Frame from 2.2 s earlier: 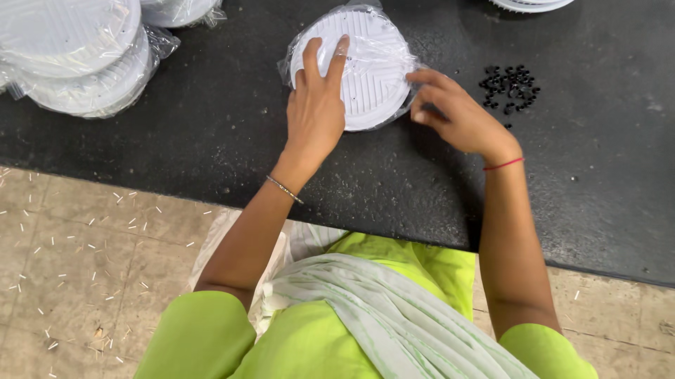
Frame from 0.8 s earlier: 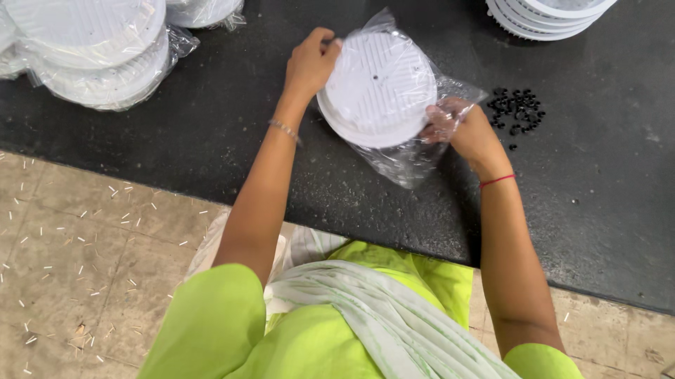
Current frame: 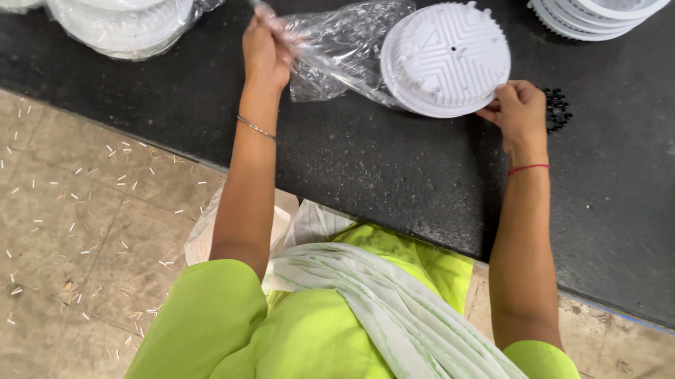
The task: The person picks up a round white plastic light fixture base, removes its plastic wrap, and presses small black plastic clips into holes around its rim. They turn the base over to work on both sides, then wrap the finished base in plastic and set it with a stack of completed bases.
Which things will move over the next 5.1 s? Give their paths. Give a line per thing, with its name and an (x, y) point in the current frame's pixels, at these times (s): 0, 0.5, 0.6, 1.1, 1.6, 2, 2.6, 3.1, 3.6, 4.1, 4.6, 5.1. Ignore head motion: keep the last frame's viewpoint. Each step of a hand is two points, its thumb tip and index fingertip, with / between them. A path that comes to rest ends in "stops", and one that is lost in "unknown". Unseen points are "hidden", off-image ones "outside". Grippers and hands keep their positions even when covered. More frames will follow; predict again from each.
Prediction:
round white ribbed fixture base: (450, 55) (453, 53) (454, 55) (448, 59) (443, 56) (437, 57) (415, 94) (417, 93) (423, 91) (425, 90) stops
round white ribbed fixture base: (441, 65) hidden hidden hidden hidden (423, 63) hidden hidden hidden hidden hidden hidden
clear plastic bag: (337, 53) (277, 89) (202, 130) hidden hidden hidden hidden hidden hidden hidden hidden hidden
left hand: outside/(278, 4) (241, 98)/(246, 83) (171, 127)/(170, 121) (247, 220)/(249, 222) (247, 227)/(252, 231) (318, 63)/(331, 58) (378, 43)/(382, 43) (383, 42)/(384, 39) (385, 39)/(387, 35) (390, 37)/(391, 36) stops
right hand: (501, 85)/(492, 87) (507, 83)/(499, 82) (506, 86)/(498, 83) (500, 78)/(483, 80) (497, 88)/(488, 86) (490, 89)/(491, 69) (481, 100)/(477, 77) (535, 88)/(542, 80) (518, 86)/(527, 77) (442, 80)/(440, 63) (431, 82)/(426, 64) (440, 81)/(436, 62)

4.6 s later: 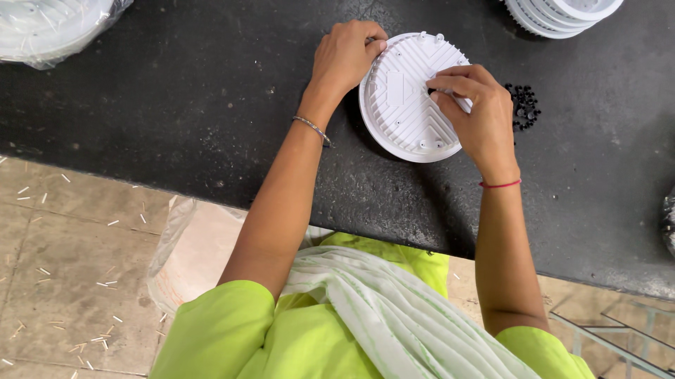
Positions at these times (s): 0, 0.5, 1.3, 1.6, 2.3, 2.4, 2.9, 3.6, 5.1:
round white ribbed fixture base: (421, 96) (422, 96) (422, 96) (425, 96) (459, 130) (464, 135) (643, 12) outside hidden
round white ribbed fixture base: hidden hidden hidden hidden (422, 97) (422, 97) (422, 97) (422, 97) (436, 100)
small black plastic clip: (431, 91) (431, 90) (432, 93) (444, 104) (466, 127) (468, 131) hidden hidden hidden
left hand: (383, 42)/(382, 41) (383, 42)/(383, 42) (380, 45)/(380, 39) (373, 31)/(371, 24) (390, 25)/(381, 24) (372, 5)/(363, 5) outside/(353, 2) outside/(346, 2) (359, 74)/(380, 65)
right hand: (436, 97)/(431, 80) (445, 96)/(442, 78) (459, 114)/(433, 97) (457, 108)/(433, 99) (513, 162)/(495, 145) (514, 166)/(498, 151) (641, 26)/(651, 14) (566, 12)/outside (473, 119)/(467, 105)

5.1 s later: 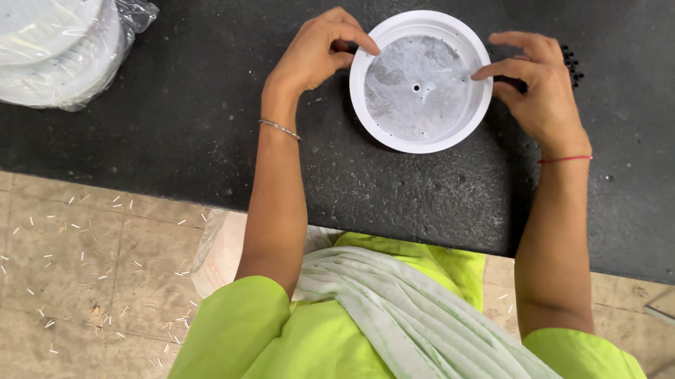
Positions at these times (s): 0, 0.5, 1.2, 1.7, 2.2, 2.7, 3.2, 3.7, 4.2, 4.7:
round white ribbed fixture base: (420, 82) (449, 39) (407, 81) stops
small black plastic clip: hidden hidden hidden hidden hidden (567, 85) (457, 68) (421, 72) (419, 75) (415, 76)
left hand: (356, 62)/(374, 49) (358, 44)/(372, 24) (347, 43)/(356, 41) (352, 43)/(357, 39) (353, 43)/(357, 40) (355, 44)/(359, 40) (366, 40)/(367, 39) stops
right hand: (491, 92)/(480, 78) (518, 48)/(514, 46) (599, 55)/(605, 38) (572, 84)/(581, 63) (586, 96)/(593, 78) (572, 101)/(583, 78) (468, 78)/(465, 57) (427, 81)/(419, 61) (426, 83)/(418, 60) (432, 93)/(420, 74)

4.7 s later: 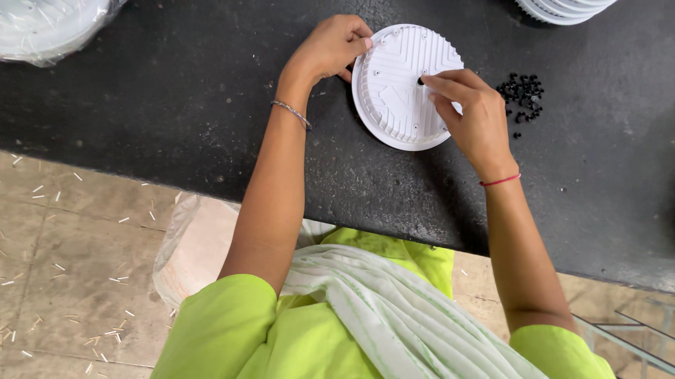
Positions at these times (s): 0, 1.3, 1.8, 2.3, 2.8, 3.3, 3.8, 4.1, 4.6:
round white ribbed fixture base: (410, 86) (448, 80) outside outside outside stops
small black plastic clip: (421, 81) (438, 95) hidden hidden hidden hidden hidden hidden hidden
pair of round white fixture bases: hidden outside outside outside outside outside outside outside (466, 21)
clear plastic bag: hidden outside outside outside outside outside outside outside (468, 13)
left hand: (370, 41)/(369, 39) (408, 52)/(417, 12) outside outside outside outside outside outside (421, 66)/outside
right hand: (434, 98)/(426, 79) (501, 116)/(495, 96) outside outside (575, 48)/(593, 27) (577, 70)/(576, 60) (568, 84)/(561, 78) (515, 79)/(508, 73) (476, 60)/(500, 14)

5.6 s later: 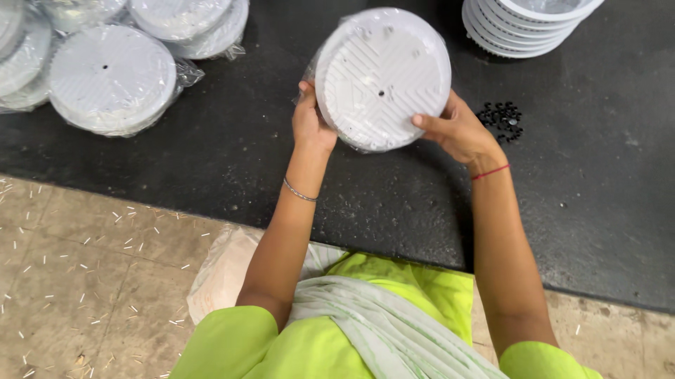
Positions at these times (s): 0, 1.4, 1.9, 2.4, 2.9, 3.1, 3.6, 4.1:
pair of round white fixture bases: (383, 80) (371, 115) (349, 122) (355, 121) (359, 126) (364, 126) (374, 121) (377, 117)
clear plastic bag: (380, 80) (371, 115) (349, 122) (354, 119) (357, 122) (365, 121) (376, 119) (375, 117)
left hand: (305, 79)/(320, 74) (390, 97)/(384, 73) (375, 92)/(371, 91) (361, 71)/(359, 71) (382, 75)/(378, 76) (395, 80)/(386, 78) (411, 96)/(399, 97) (385, 75)/(374, 81)
right hand: (413, 117)/(417, 77) (407, 108)/(404, 75) (394, 116)/(386, 93) (396, 113)/(396, 92) (418, 98)/(421, 95) (427, 90)/(434, 91) (428, 93)/(417, 85) (409, 132)/(424, 131)

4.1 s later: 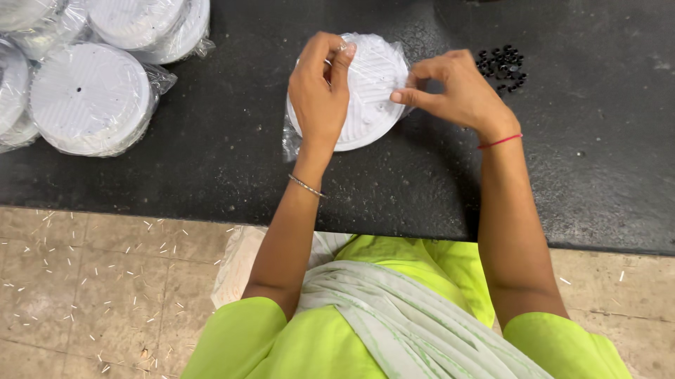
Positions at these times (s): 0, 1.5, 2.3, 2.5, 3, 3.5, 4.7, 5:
pair of round white fixture bases: (352, 93) (375, 97) (382, 96) (377, 96) (369, 102) (396, 79) (418, 42) (415, 46)
clear plastic bag: (350, 93) (402, 89) (402, 88) (400, 88) (388, 96) (340, 88) (225, 164) hidden
left hand: (354, 44)/(345, 52) (325, 56)/(321, 63) (310, 39)/(317, 55) (306, 37)/(315, 55) (316, 43)/(329, 67) (279, 41)/(286, 50) (200, 164)/(196, 152) (252, 256)/(250, 258)
right hand: (395, 101)/(413, 96) (474, 31)/(479, 28) (437, 66)/(436, 70) (429, 68)/(427, 65) (422, 64)/(418, 67) (455, 44)/(445, 49) (483, 33)/(454, 33) (476, 46)/(456, 47)

